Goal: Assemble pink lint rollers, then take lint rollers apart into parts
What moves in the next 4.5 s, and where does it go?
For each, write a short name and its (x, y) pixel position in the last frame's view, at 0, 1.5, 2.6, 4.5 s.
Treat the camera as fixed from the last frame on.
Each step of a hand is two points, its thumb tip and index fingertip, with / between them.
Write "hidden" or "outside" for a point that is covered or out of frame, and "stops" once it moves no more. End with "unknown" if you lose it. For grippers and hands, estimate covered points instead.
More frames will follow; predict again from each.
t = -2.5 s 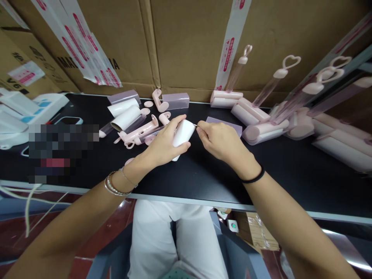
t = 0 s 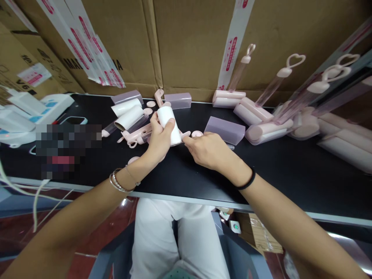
white paper roll: (169, 126) (170, 126) (195, 114) (154, 120)
clear-handled screwdriver: (228, 145) (229, 137) (206, 128) hidden
right hand: (190, 143)/(186, 142) (194, 140)/(188, 143) (195, 132)/(201, 121) (155, 123)/(166, 119)

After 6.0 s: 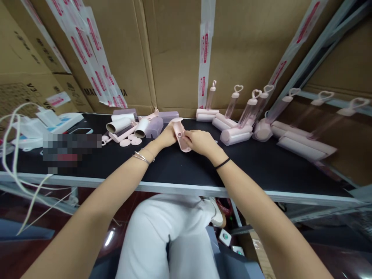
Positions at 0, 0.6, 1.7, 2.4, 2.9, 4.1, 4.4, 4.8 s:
pink roller frame: (181, 136) (180, 132) (183, 134) (175, 129) (154, 136) stops
white paper roll: (237, 137) (237, 137) (237, 137) (186, 135) (188, 122) (185, 124) (181, 112) (188, 121)
pink roller frame: (238, 130) (238, 130) (233, 131) (192, 128) (199, 115) (170, 109) (179, 116) (184, 120)
translucent purple cover: (237, 140) (237, 140) (237, 140) (183, 138) (182, 127) (178, 137) stops
clear handle with heart loop: (249, 109) (249, 109) (258, 97) (195, 104) (222, 95) hidden hidden hidden
left hand: (183, 134)/(184, 134) (183, 134)/(184, 133) (170, 127)/(169, 116) (168, 129)/(171, 121) (186, 123)/(175, 108) (187, 127)/(185, 122) (175, 123)/(174, 122) (177, 121)/(179, 107)
right hand: (184, 137)/(185, 137) (184, 136)/(185, 134) (236, 106)/(236, 101) (186, 117)/(188, 113) (206, 98)/(206, 99) unknown

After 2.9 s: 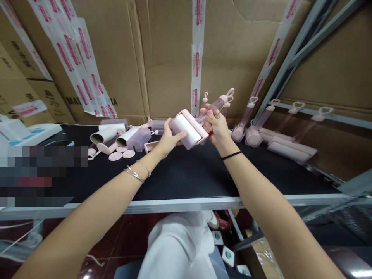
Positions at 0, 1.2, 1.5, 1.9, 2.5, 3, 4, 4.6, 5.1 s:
clear-handled screwdriver: hidden hidden hidden hidden hidden (215, 145) (210, 154) hidden hidden
white paper roll: (187, 130) (184, 132) (180, 120) (187, 129) (185, 146) (184, 144) (181, 138) (161, 123) (163, 128)
pink roller frame: (195, 124) (165, 120) (175, 126) (180, 130) (177, 145) (176, 145) (170, 154) (179, 123) (178, 134)
translucent purple cover: (183, 135) (183, 144) stops
left hand: (184, 131)/(172, 117) (186, 135)/(184, 130) (173, 132)/(171, 131) (176, 130)/(177, 115) (177, 122)/(181, 126) (176, 122)/(181, 126) (182, 122)/(180, 114) (170, 125)/(176, 112) (166, 136)/(175, 128)

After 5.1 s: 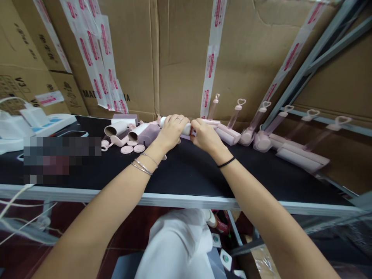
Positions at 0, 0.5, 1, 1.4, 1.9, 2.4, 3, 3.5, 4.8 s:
clear-handled screwdriver: hidden hidden hidden (222, 154) (190, 133) (193, 131) (180, 139) (192, 129) hidden
white paper roll: (176, 126) (179, 132) (182, 131) (183, 132) (178, 132) (178, 130) (168, 128) (164, 130) hidden
pink roller frame: (193, 132) (192, 134) (195, 137) (191, 141) (191, 141) (191, 141) (191, 141) (191, 141) (187, 127)
round pink end cap: hidden hidden (186, 132) (188, 131) (183, 131) (188, 127) (194, 140) (198, 151) (198, 151)
left hand: (178, 133)/(187, 126) (180, 138)/(187, 132) (185, 140)/(190, 130) (183, 140)/(188, 132) (180, 140)/(183, 129) (182, 137)/(181, 126) (173, 117)/(170, 120) (168, 121)/(158, 105) (185, 127)/(182, 128)
right hand: (194, 134)/(189, 130) (193, 137)/(186, 133) (193, 142)/(187, 131) (215, 145)/(216, 145) (191, 136)/(187, 138) (195, 133)/(190, 133) (184, 141)/(179, 141) (198, 134)/(194, 132) (194, 127)/(195, 138)

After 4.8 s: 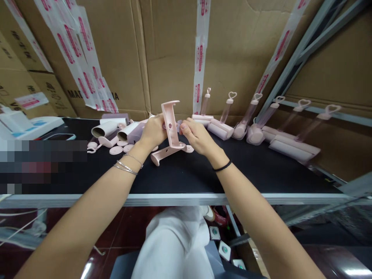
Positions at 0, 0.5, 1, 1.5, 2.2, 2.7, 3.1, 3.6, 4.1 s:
clear-handled screwdriver: hidden hidden hidden hidden hidden hidden hidden (225, 132) (202, 141)
pink roller frame: (171, 125) (173, 128) (176, 133) (177, 136) (182, 136) (179, 150) stops
clear handle with heart loop: (153, 118) (153, 119) (151, 125) (150, 132) (147, 132) (139, 135) hidden hidden hidden
white paper roll: (219, 130) (219, 130) (219, 130) (219, 130) (219, 130) (219, 130) (216, 130) (208, 107) (178, 120)
pink roller frame with heart handle: (222, 124) (222, 124) (222, 124) (222, 124) (222, 124) (222, 124) (221, 124) (221, 108) (169, 102)
translucent purple cover: (219, 133) (219, 133) (219, 133) (219, 133) (219, 133) (217, 132) (215, 132) (207, 109) (182, 122)
left hand: (174, 125)/(171, 126) (173, 129)/(174, 127) (176, 131)/(178, 129) (176, 134)/(178, 134) (173, 132)/(177, 123) (165, 133)/(164, 120) (166, 132)/(165, 120) (171, 130)/(172, 118) (167, 124)/(170, 123)
right hand: (181, 124)/(184, 135) (176, 134)/(178, 140) (178, 135)/(180, 144) (178, 137)/(183, 148) (186, 139)/(185, 144) (210, 130)/(208, 130) (224, 131)/(225, 128) (217, 115)/(220, 120) (187, 111)/(186, 116)

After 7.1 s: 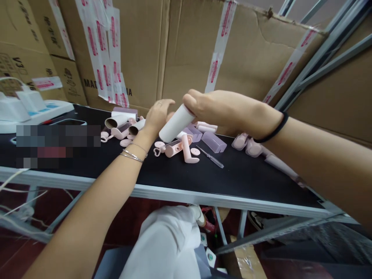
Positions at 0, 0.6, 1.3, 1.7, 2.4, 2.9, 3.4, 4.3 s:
clear-handled screwdriver: (212, 158) (212, 158) (212, 158) (212, 158) hidden hidden (189, 129) hidden
white paper roll: (177, 124) (181, 124) (182, 123) (184, 126) (179, 132) (179, 132) (179, 129) (168, 127)
pink roller frame with heart handle: (190, 105) (188, 123) (192, 121) (199, 129) (190, 125) stops
right hand: (192, 112)/(190, 109) (188, 124)/(182, 120) (193, 120)/(187, 119) (204, 134)/(201, 127) (194, 134)/(190, 132) (192, 138)/(185, 130) (195, 135)/(191, 132) (185, 142)/(179, 138)

